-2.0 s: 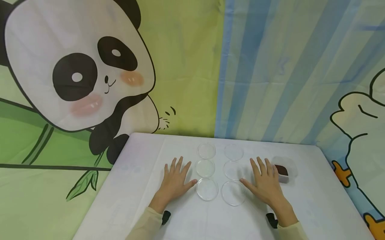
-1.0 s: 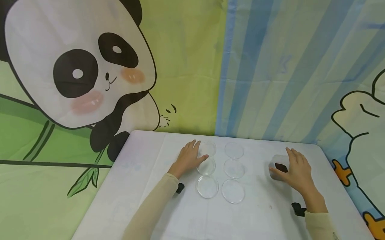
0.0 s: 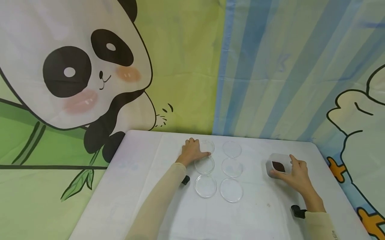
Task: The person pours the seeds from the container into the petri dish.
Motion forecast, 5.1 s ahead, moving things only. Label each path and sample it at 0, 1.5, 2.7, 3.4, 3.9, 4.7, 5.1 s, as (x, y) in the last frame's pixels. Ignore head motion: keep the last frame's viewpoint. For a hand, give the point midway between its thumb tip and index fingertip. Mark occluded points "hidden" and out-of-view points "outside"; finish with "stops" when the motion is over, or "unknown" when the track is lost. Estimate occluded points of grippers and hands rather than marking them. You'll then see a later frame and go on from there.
clear plastic seed container: (279, 166) (251, 146) (224, 140) (218, 141) stops
right hand: (282, 164) (253, 143) (220, 138) (213, 139) stops

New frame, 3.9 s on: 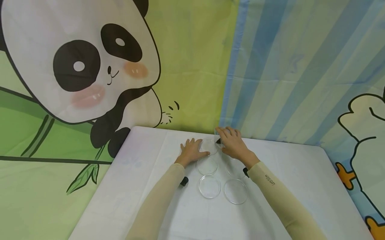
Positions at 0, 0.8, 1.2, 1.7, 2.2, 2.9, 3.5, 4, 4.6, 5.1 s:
clear plastic seed container: (223, 140) (222, 140) (222, 140) (222, 140) (222, 140) (223, 140) (236, 143) (253, 150) (281, 158) (291, 163)
right hand: (218, 139) (218, 139) (218, 139) (217, 139) (217, 139) (219, 138) (236, 142) (256, 151) (285, 156) (297, 159)

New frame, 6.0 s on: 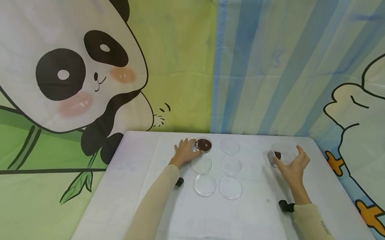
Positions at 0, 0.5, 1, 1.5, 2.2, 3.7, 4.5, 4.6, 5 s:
clear petri dish lid: (230, 147) (230, 147) (230, 147) (230, 147) (229, 145) (217, 141) (206, 141) (205, 141) (202, 143)
right hand: (286, 151) (258, 141) (242, 145) (236, 147) (231, 146) (215, 140) (202, 137) (202, 137) (199, 141)

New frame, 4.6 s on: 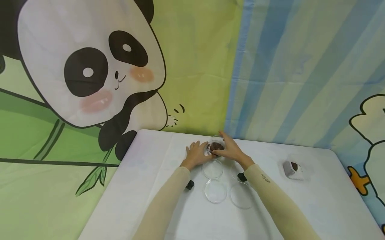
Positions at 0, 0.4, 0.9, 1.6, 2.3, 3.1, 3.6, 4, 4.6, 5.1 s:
clear plastic seed container: (295, 169) (295, 169) (295, 169) (295, 169) (295, 169) (295, 169) (295, 169) (299, 168) (294, 168) (274, 159)
right hand: (215, 141) (212, 144) (210, 145) (213, 145) (234, 150) (273, 162) (305, 167) (305, 170) (298, 165) (276, 159)

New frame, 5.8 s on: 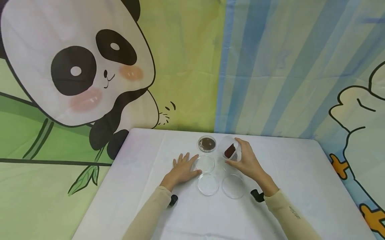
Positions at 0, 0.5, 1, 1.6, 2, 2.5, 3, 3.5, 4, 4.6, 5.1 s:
clear plastic seed container: (232, 150) (225, 153) (222, 153) (218, 154) (218, 154) (218, 154) (218, 154) (218, 153) (225, 153) (252, 154) (286, 164)
right hand: (230, 150) (220, 153) (217, 155) (213, 157) (212, 157) (212, 157) (212, 157) (213, 156) (224, 154) (256, 155) (289, 161)

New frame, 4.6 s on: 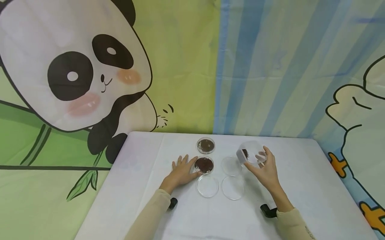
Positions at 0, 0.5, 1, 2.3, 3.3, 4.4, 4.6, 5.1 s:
clear plastic seed container: (250, 154) (285, 163) (290, 166) (287, 166) stops
clear petri dish lid: (232, 167) (232, 167) (232, 167) (232, 167) (232, 167) (229, 165) (227, 165) (224, 163)
right hand: (254, 155) (288, 161) (295, 163) (273, 158) (240, 168) (231, 166) (228, 165) (225, 161)

